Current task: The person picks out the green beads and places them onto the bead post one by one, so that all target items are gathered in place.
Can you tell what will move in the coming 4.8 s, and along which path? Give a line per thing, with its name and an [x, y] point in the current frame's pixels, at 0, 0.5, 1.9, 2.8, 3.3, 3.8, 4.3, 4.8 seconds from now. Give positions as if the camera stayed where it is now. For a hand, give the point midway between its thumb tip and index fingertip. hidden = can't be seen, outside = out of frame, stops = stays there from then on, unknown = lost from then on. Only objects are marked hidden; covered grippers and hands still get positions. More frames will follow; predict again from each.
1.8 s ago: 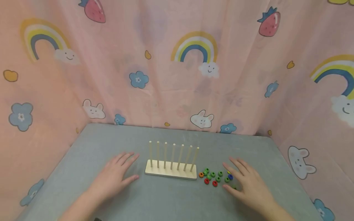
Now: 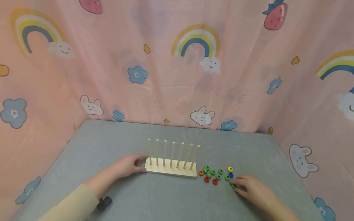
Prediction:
green bead: [234, 186] [234, 186] [212, 157] [199, 145] [197, 147] [194, 158] [191, 168] [191, 168]
right hand: [236, 189] [236, 187] [215, 157] [203, 145] [201, 148] [199, 160] [196, 168] [196, 169]

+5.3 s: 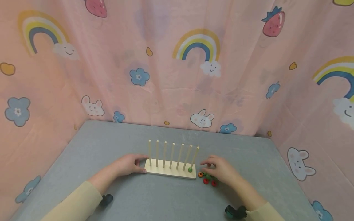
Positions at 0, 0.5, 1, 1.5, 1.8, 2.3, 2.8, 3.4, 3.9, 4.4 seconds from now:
green bead: [226, 180] [226, 180] [226, 180] [226, 179] [226, 178] [225, 173] [214, 164] [204, 149] [200, 146] [199, 146]
right hand: [205, 167] [227, 174] [230, 179] [229, 181] [229, 181] [227, 175] [218, 165] [209, 150] [205, 147] [203, 148]

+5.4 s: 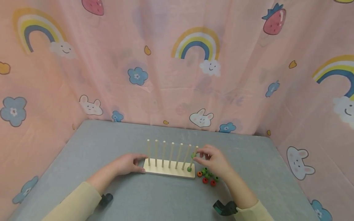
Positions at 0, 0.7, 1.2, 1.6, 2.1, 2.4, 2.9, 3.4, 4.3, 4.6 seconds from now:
green bead: [194, 155] [190, 166] stops
green bead: [219, 174] [219, 174] [219, 174] [219, 174] [219, 174] [219, 174] [219, 173] [219, 172] [212, 162] [207, 155]
right hand: [198, 157] [196, 168] [196, 167] [205, 166] [224, 169] [225, 171] [223, 173] [223, 173] [216, 162] [211, 155]

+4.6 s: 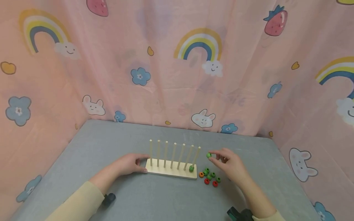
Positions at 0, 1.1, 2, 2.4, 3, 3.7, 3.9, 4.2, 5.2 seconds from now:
green bead: [209, 155] [200, 146] [196, 155] [193, 165] stops
right hand: [213, 155] [204, 147] [201, 156] [198, 163] [196, 166] [213, 167] [219, 170] [223, 177] [223, 177]

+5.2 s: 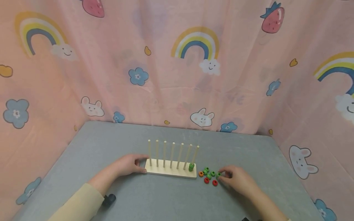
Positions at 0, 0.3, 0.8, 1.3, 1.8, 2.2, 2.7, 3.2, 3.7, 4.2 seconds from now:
green bead: [218, 176] [218, 171] [211, 160] [203, 148] [200, 145] [198, 146] [196, 149] [193, 159] [192, 163] [192, 163]
right hand: [222, 176] [222, 172] [215, 160] [208, 149] [205, 146] [203, 148] [201, 151] [199, 160] [197, 163] [198, 163]

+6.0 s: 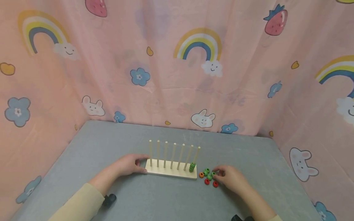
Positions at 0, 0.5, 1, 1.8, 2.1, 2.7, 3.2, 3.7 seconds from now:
green bead: [213, 173] [214, 170] [210, 157] [202, 146] [199, 146] [198, 150] [194, 161] [193, 162]
right hand: [217, 174] [217, 170] [213, 157] [207, 146] [204, 148] [202, 151] [199, 161] [198, 161]

